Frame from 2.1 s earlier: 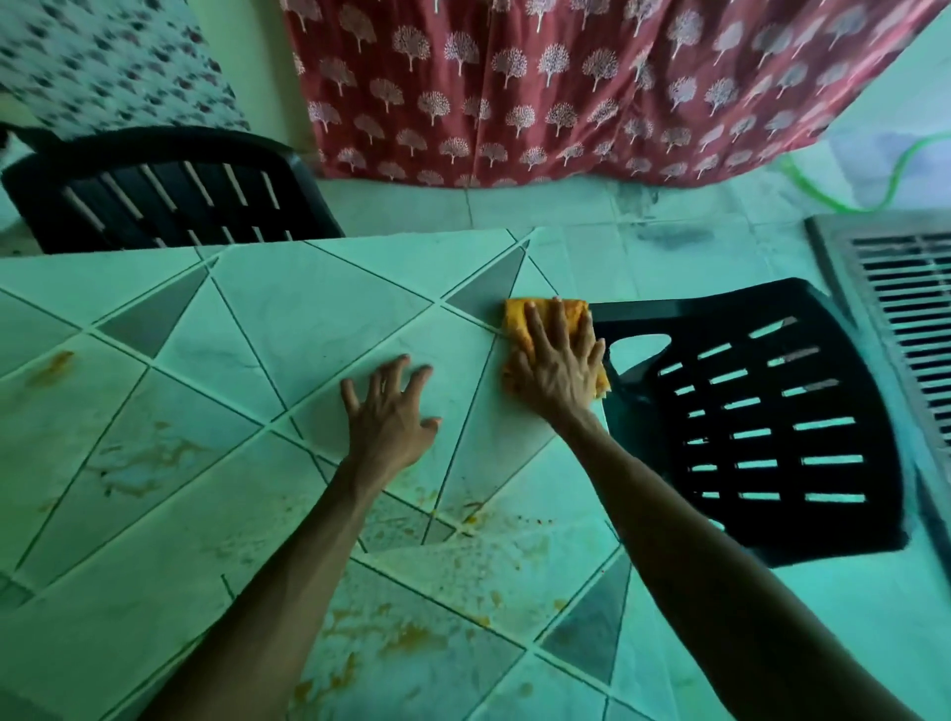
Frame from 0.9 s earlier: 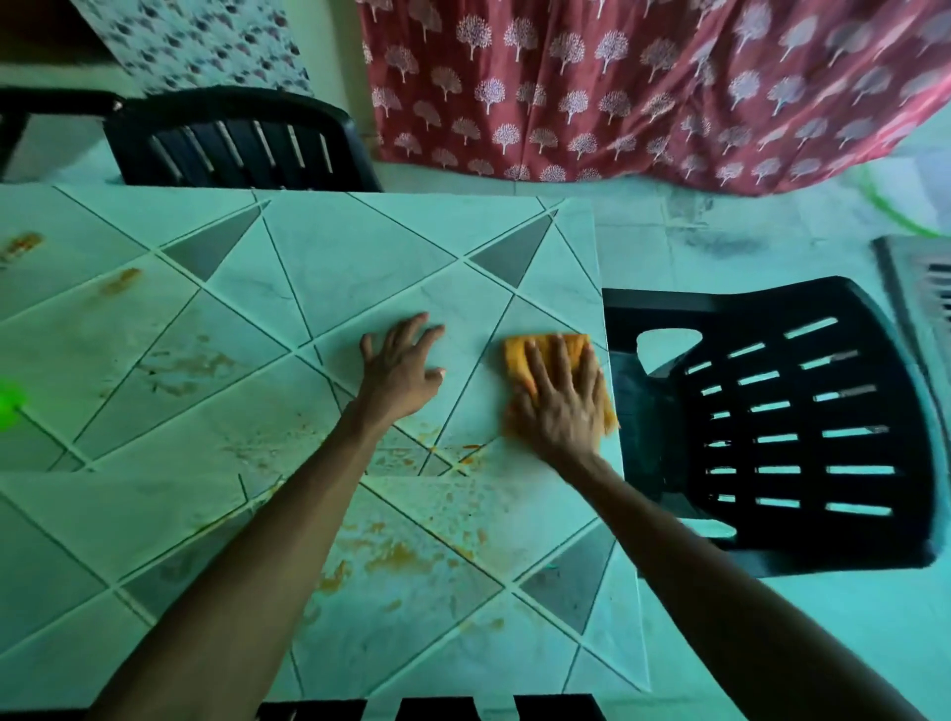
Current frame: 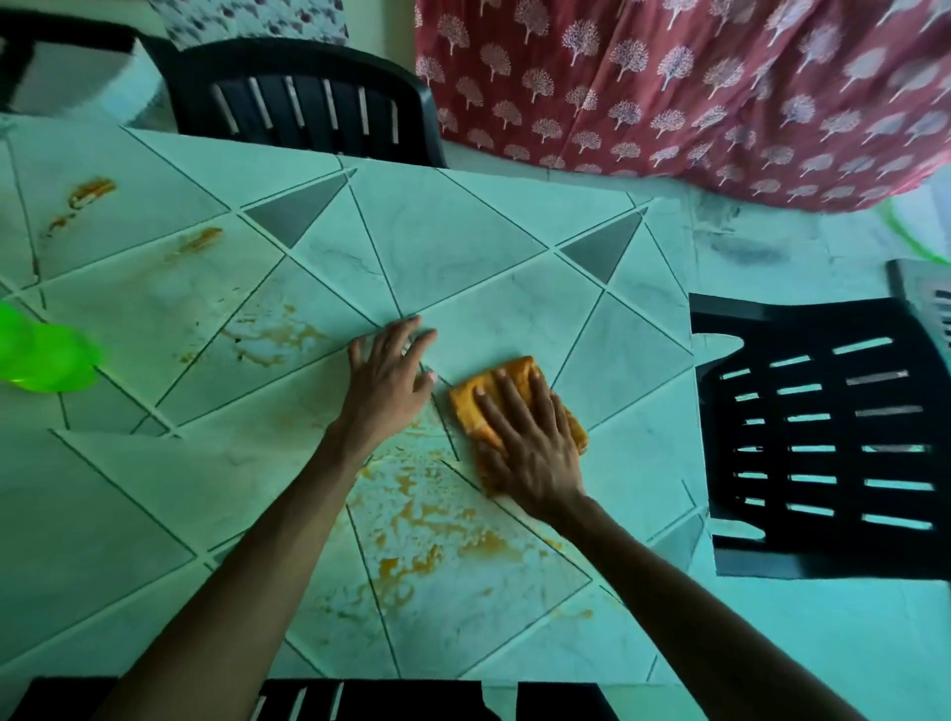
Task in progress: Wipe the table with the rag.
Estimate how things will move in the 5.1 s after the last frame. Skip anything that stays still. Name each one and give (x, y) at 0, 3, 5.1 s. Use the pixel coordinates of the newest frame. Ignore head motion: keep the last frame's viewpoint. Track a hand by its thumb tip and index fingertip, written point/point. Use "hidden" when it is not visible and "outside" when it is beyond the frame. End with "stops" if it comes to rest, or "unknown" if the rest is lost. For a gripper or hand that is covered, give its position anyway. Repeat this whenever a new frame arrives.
orange folded rag: (514, 416) (341, 437) (625, 499)
left hand: (429, 378)/(429, 335) (283, 486)/(249, 442) (526, 522)/(501, 459)
right hand: (483, 446)/(486, 393) (314, 460)/(305, 404) (587, 516)/(603, 460)

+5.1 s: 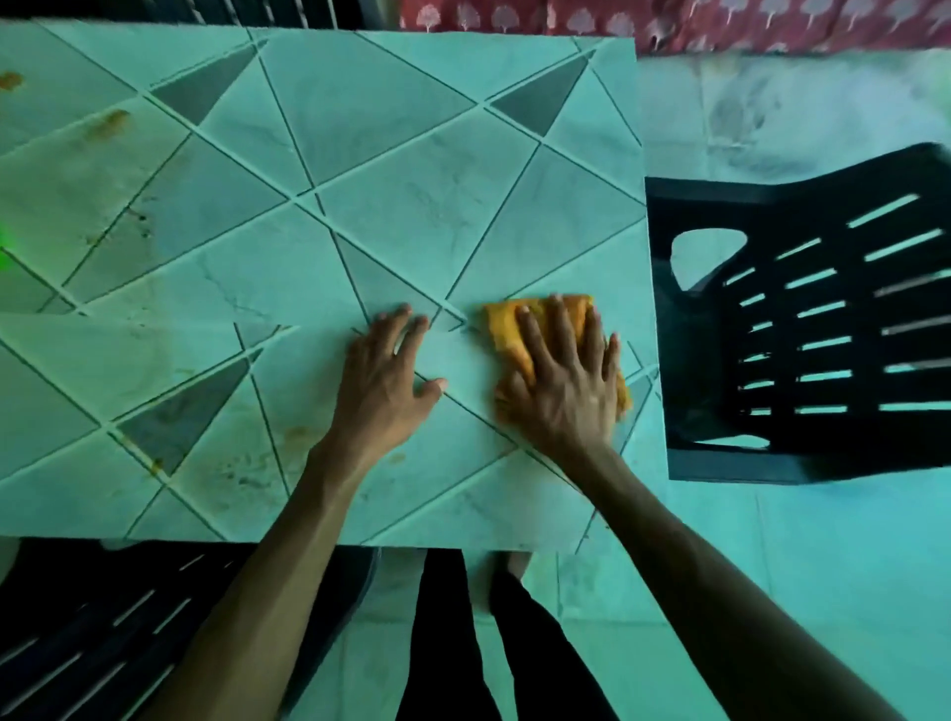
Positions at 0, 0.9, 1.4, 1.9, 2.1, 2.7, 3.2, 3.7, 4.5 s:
orange folded rag: (554, 357) (613, 304) (629, 478) (561, 520) (567, 429) (646, 481) (626, 323) (577, 412) (644, 480)
left hand: (441, 384)/(418, 325) (486, 388)/(480, 311) (488, 387)/(480, 312) (405, 402)/(397, 352) (378, 400)/(381, 363) (410, 431)/(394, 368) (413, 428)/(396, 366) (466, 370)/(473, 252) (463, 373)/(470, 259)
right hand: (510, 377)/(529, 316) (573, 318)/(601, 269) (589, 487)/(612, 428) (527, 551)/(532, 482) (524, 428)/(548, 376) (610, 494)/(650, 461) (585, 315)/(623, 271) (533, 416)/(553, 360) (603, 480)/(635, 431)

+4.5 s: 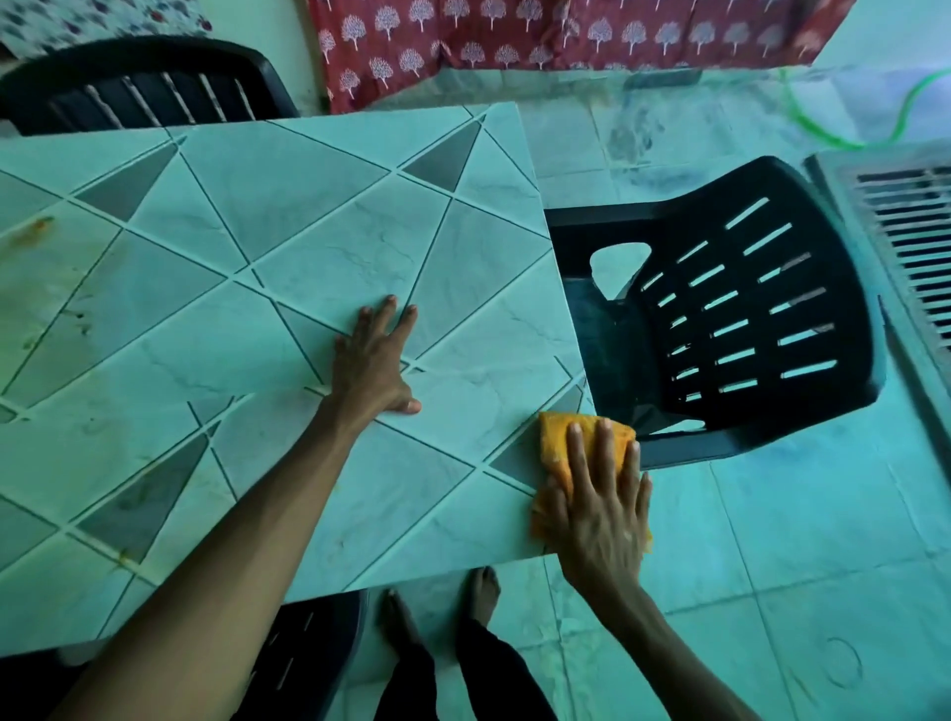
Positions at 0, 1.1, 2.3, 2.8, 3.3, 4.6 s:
orange folded rag: (590, 476) (348, 529) (251, 453) (188, 475) (172, 501) (190, 582)
left hand: (417, 409)/(407, 307) (227, 457)/(231, 419) (113, 428)/(133, 398) (76, 456)/(116, 412) (76, 454)/(116, 412) (139, 468)/(118, 410)
right hand: (555, 483)/(576, 434) (314, 554)/(320, 493) (217, 488)/(213, 427) (146, 508)/(153, 446) (129, 518)/(148, 458) (144, 610)/(156, 541)

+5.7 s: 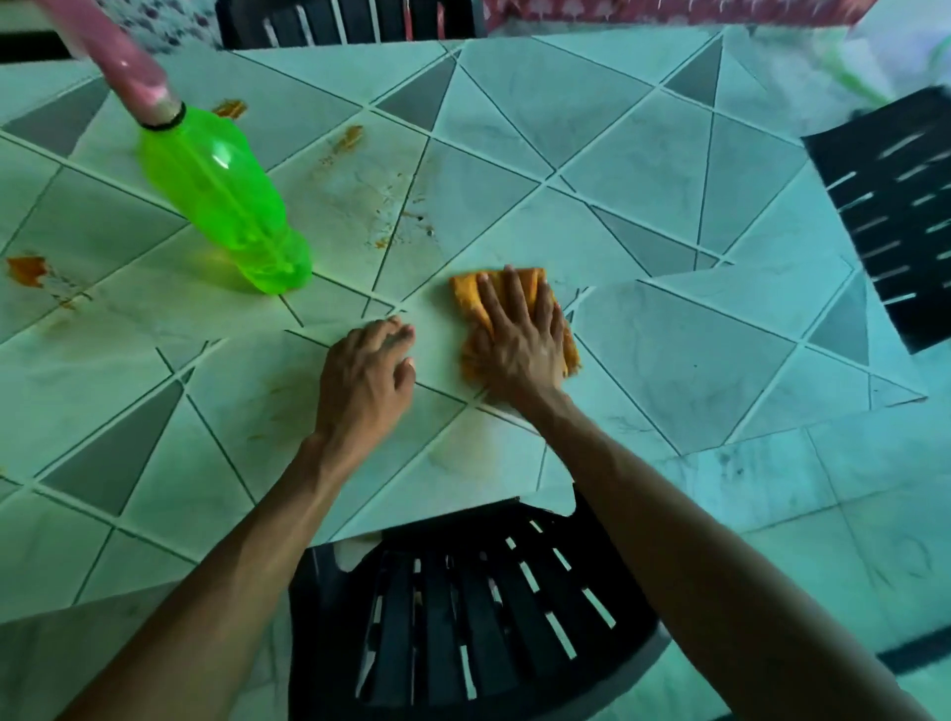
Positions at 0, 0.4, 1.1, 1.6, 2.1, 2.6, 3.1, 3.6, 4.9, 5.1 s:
orange folded rag: (513, 324) (505, 365) (479, 397) (453, 325) (446, 464) (481, 318) (505, 335) (459, 402) (484, 293) (432, 247)
left hand: (403, 366)/(406, 335) (406, 367)/(407, 336) (379, 356)/(390, 328) (378, 387)/(370, 324) (378, 380)/(373, 314) (378, 385)/(376, 316) (378, 384)/(378, 313) (360, 365)/(359, 308) (366, 356)/(357, 293) (363, 357)/(356, 294)
right hand: (476, 327)/(489, 280) (468, 378)/(478, 324) (444, 414)/(453, 355) (420, 329)/(434, 281) (414, 474)/(433, 417) (439, 324)/(464, 275) (468, 332)/(493, 289) (424, 406)/(444, 352) (449, 291)/(478, 251) (397, 249)/(417, 209)

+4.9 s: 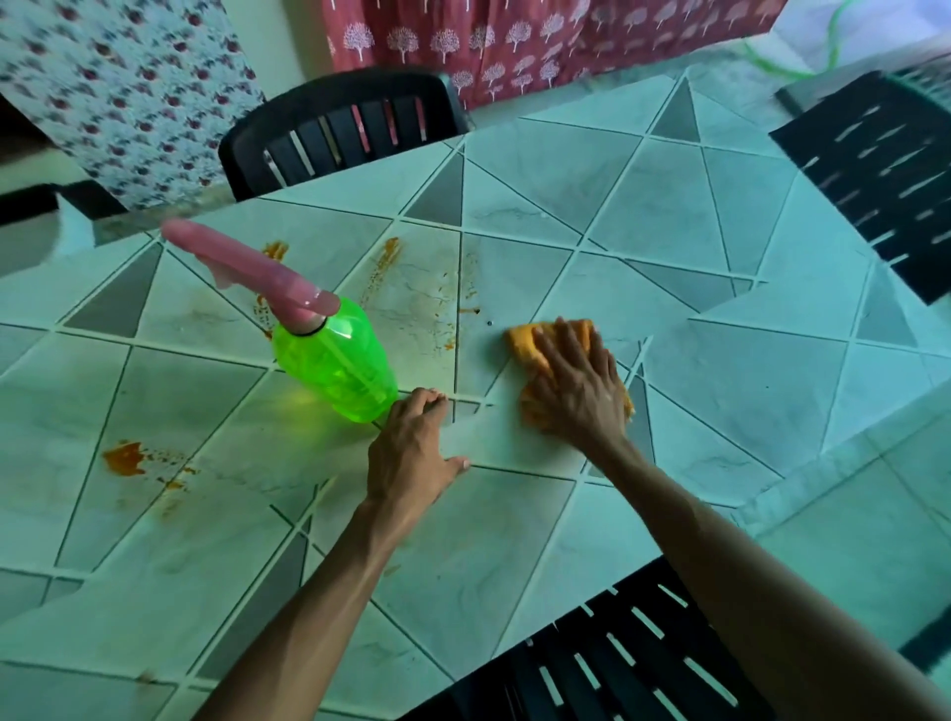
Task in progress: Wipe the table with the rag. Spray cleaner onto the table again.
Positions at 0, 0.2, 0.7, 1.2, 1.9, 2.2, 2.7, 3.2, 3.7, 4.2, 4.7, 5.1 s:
orange folded rag: (565, 372) (502, 339) (486, 316) (534, 374) (568, 427) (677, 398) (685, 425) stops
green spray bottle with pink trigger: (322, 345) (322, 345) (322, 345) (322, 345) (347, 345) (458, 369) (560, 420) (535, 428) (502, 410) (499, 445) (460, 428) (417, 412)
left hand: (471, 460)/(445, 401) (469, 462)/(444, 402) (469, 458)/(446, 400) (424, 435)/(399, 416) (367, 297)/(263, 221) (504, 335)/(428, 227) (636, 392)/(561, 286) (596, 421)/(529, 284) (382, 400)/(369, 352) (323, 404)/(292, 320) (325, 399)/(293, 315) (314, 401)/(279, 326)
right hand: (531, 378)/(542, 331) (468, 348)/(474, 305) (453, 338)/(452, 287) (538, 352)/(518, 349) (599, 383)/(563, 394) (666, 409)/(666, 384) (643, 423)/(676, 379) (566, 454)/(590, 346) (455, 334)/(485, 280) (463, 299)/(453, 319) (448, 301)/(434, 296) (397, 288)/(400, 257)

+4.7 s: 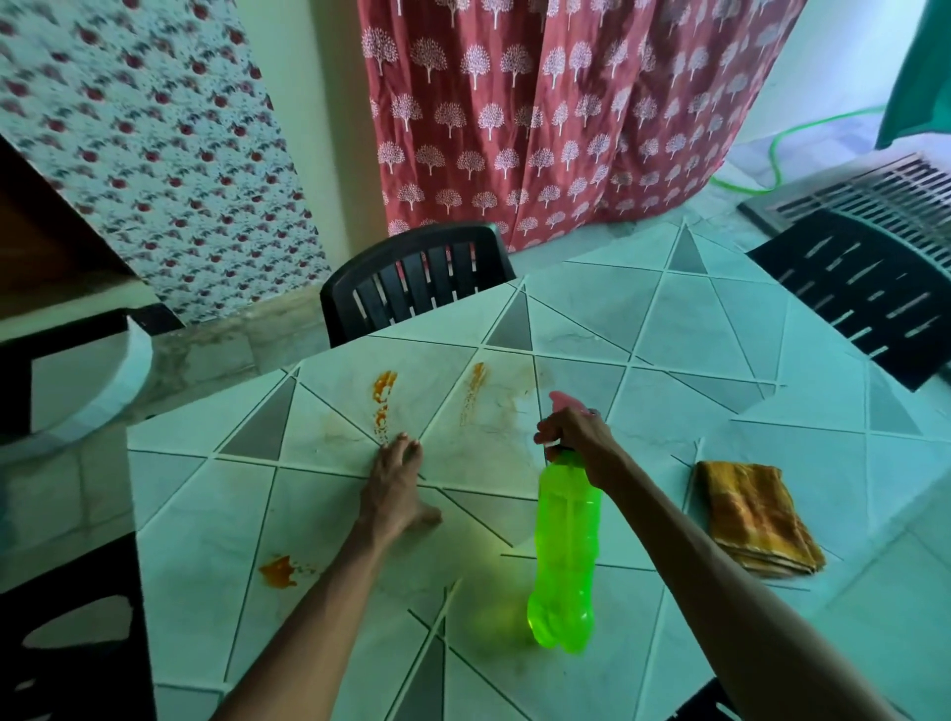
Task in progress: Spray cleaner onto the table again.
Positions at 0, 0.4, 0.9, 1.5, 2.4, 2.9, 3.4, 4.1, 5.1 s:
green spray bottle with pink trigger: (566, 528) (525, 515) (466, 540) (391, 570) (329, 651) (371, 686) outside (458, 665) (595, 679)
left hand: (444, 506)/(413, 434) (438, 509)/(404, 444) (326, 536)/(268, 488) (260, 590)/(195, 548) (253, 669)/(191, 635) (264, 706)/(190, 642) (251, 704)/(195, 639) (376, 618)/(338, 549) (433, 625)/(399, 545)
right hand: (555, 422)/(541, 417) (515, 413)/(509, 386) (434, 433)/(426, 416) (324, 459)/(306, 441) (201, 554)/(229, 553) (249, 604)/(242, 585) (246, 619)/(239, 595) (416, 549)/(398, 519) (591, 544)/(582, 511)

